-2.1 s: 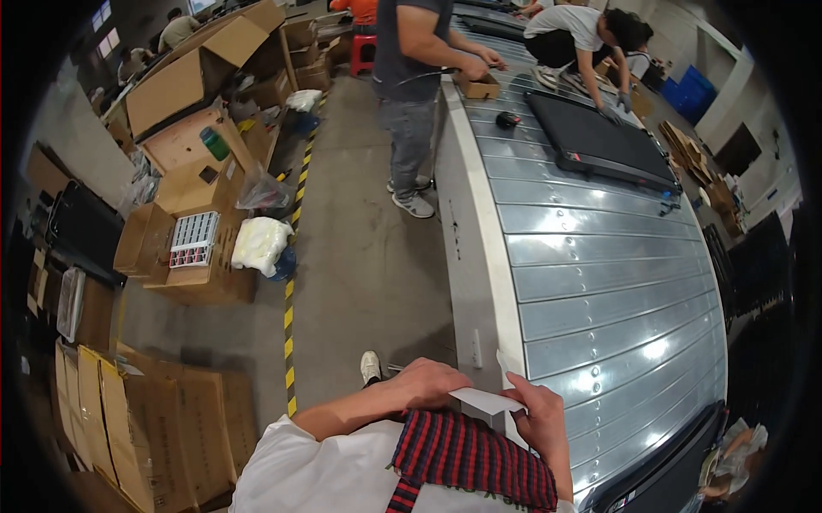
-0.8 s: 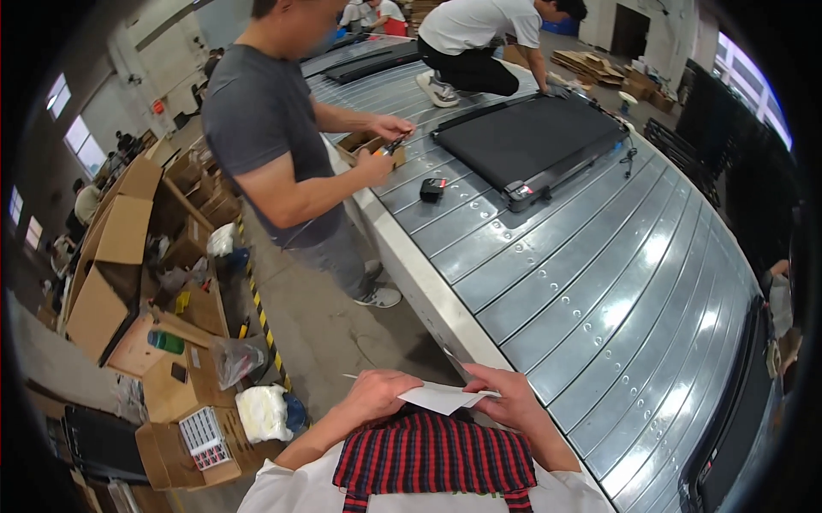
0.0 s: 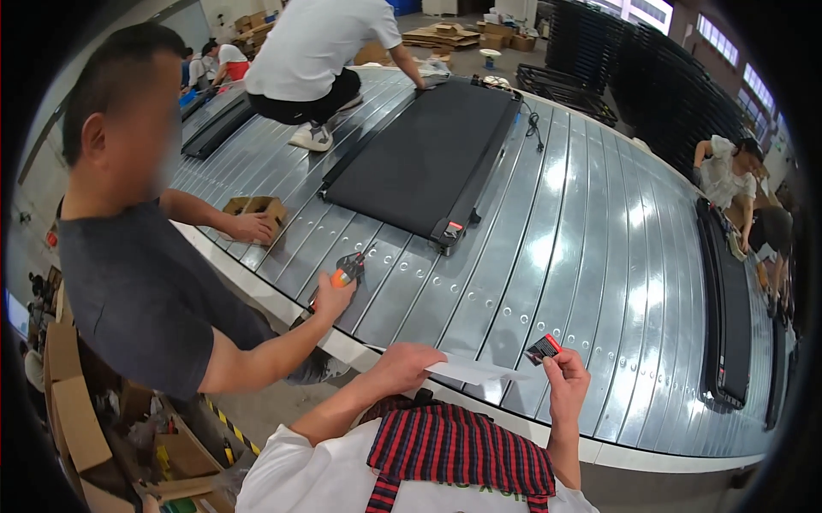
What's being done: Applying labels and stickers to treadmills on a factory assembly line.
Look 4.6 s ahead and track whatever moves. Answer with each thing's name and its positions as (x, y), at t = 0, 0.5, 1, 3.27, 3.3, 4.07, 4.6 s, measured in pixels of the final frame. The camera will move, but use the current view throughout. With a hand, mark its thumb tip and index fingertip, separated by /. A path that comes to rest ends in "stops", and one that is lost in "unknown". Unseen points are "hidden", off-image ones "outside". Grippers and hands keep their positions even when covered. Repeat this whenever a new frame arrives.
white sticker sheets: (460, 371) (428, 307) (428, 262) (426, 259) (426, 259) (425, 260) (388, 211)
red and black warning sticker: (543, 349) (492, 246) (463, 216) stops
left hand: (430, 368)/(444, 361) (415, 304)/(420, 304) (423, 254)/(426, 255) (438, 248)/(441, 243) (438, 248)/(442, 243) (438, 247)/(442, 247) (374, 203)/(378, 206)
right hand: (545, 363)/(551, 360) (505, 258)/(503, 262) (473, 228)/(474, 232) (471, 225)/(472, 230) (471, 225)/(472, 230) (459, 234)/(481, 236) (469, 231)/(468, 240)

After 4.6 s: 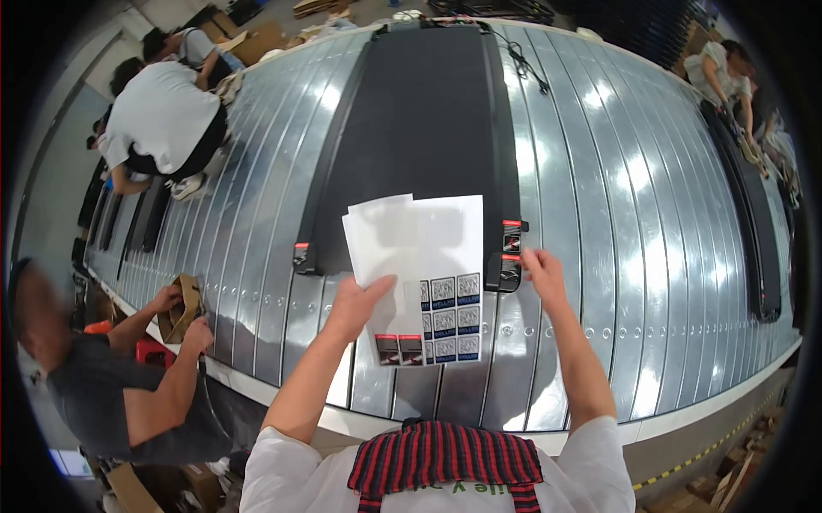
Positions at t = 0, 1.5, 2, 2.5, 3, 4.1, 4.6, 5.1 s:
white sticker sheets: (417, 280) (318, 358) (315, 339) (320, 347) (311, 347) (293, 385) (286, 419) (305, 410)
QR code sticker: (469, 287) hidden (320, 353) (297, 382) (400, 346) (318, 349) (273, 371) (287, 376)
red and black warning sticker: (411, 349) (359, 439) (339, 407) (324, 401) (305, 405) (275, 406) hidden hidden
left hand: (396, 280)/(398, 273) (316, 365)/(333, 351) (332, 339)/(334, 324) (327, 354)/(332, 338) (305, 367)/(313, 344) (273, 373)/(280, 359) (272, 397)/(271, 394) (296, 405)/(303, 390)
right hand: (523, 253)/(521, 259) (352, 376)/(351, 369) (320, 378)/(316, 372) (314, 382)/(304, 378) (384, 386)/(399, 368) (314, 411)/(329, 367) (316, 426)/(271, 398) (330, 417)/(285, 393)

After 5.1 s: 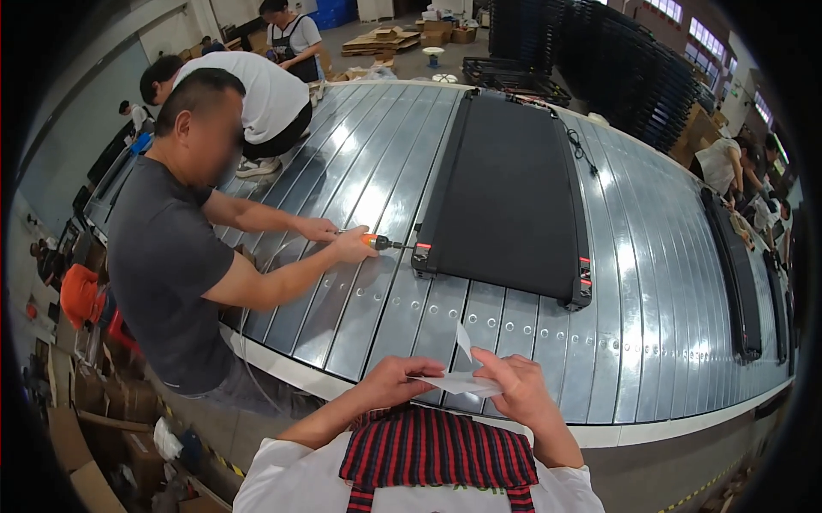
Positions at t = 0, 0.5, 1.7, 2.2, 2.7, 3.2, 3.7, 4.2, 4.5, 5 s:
white sticker sheets: (456, 383) (415, 364) (401, 280) stops
QR code sticker: (464, 340) (433, 309) (423, 232) stops
left hand: (427, 387)/(441, 370) (394, 369)/(406, 360) (397, 268)/(402, 268) (398, 268)/(404, 267) (401, 267)/(404, 267) (404, 265)/(409, 262) (399, 265)/(401, 264) (398, 265)/(401, 264) (398, 268)/(403, 264) (403, 265)/(408, 263)
right hand: (490, 385)/(476, 350) (454, 355)/(452, 323) (436, 241)/(439, 246) (438, 244)/(440, 248) stops

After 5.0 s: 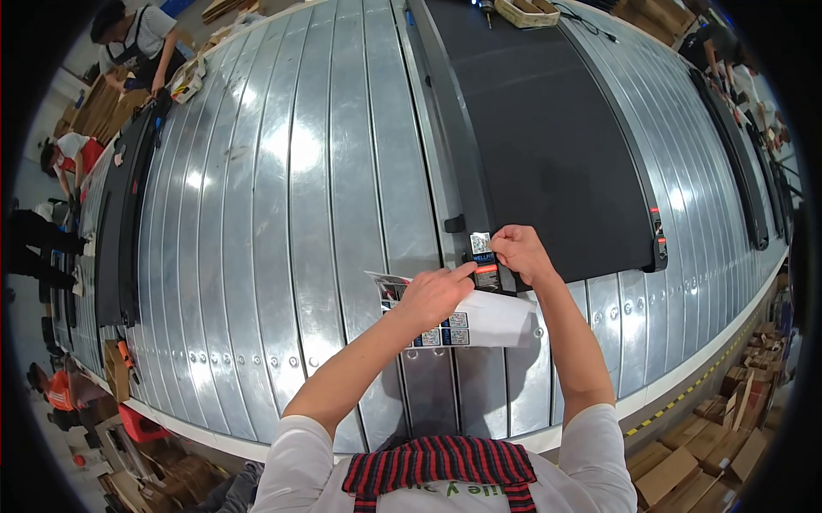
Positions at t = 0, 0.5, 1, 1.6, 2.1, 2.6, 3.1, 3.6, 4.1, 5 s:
white sticker sheets: (459, 318) (458, 320) (418, 389) (305, 406) (288, 430) (260, 405) (227, 400) (206, 399) (246, 403) (234, 436)
red and black warning sticker: hidden hidden hidden (366, 468) (353, 483) (301, 459) (278, 446) (297, 446) (235, 473) (250, 456)
left hand: (454, 295)/(459, 291) (455, 295)/(458, 292) (374, 392)/(378, 380) (282, 427)/(288, 400) (286, 445)/(294, 420) (269, 430)/(283, 405) (256, 441)/(264, 416) (215, 417)/(218, 395) (258, 424)/(260, 405) (229, 475)/(231, 449)
right hand: (494, 245)/(493, 248) (489, 244)/(495, 240) (464, 259)/(470, 237) (424, 395)/(411, 370) (333, 457)/(334, 434) (300, 458)/(303, 454) (282, 454)/(287, 448) (317, 458)/(317, 452) (263, 485)/(249, 482) (276, 469)/(280, 416)

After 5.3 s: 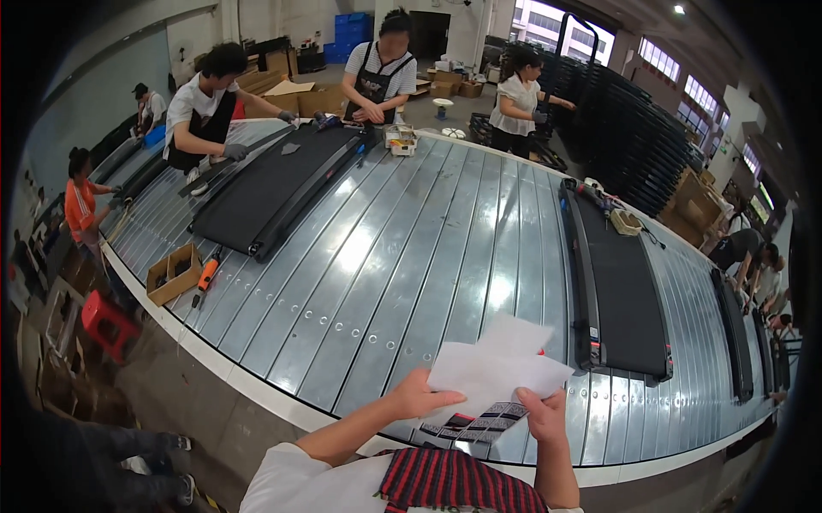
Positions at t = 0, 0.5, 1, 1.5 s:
white sticker sheets: (495, 382) (497, 403) (477, 419) (427, 424)
red and black warning sticker: (541, 351) (538, 360) (471, 379) (419, 388)
left hand: (459, 396)/(463, 383) (447, 405)/(452, 393) (419, 430)/(430, 420) (388, 442)/(392, 432)
right hand: (519, 395)/(524, 370) (526, 418)/(541, 373) (494, 423)/(484, 389) (452, 423)/(434, 399)

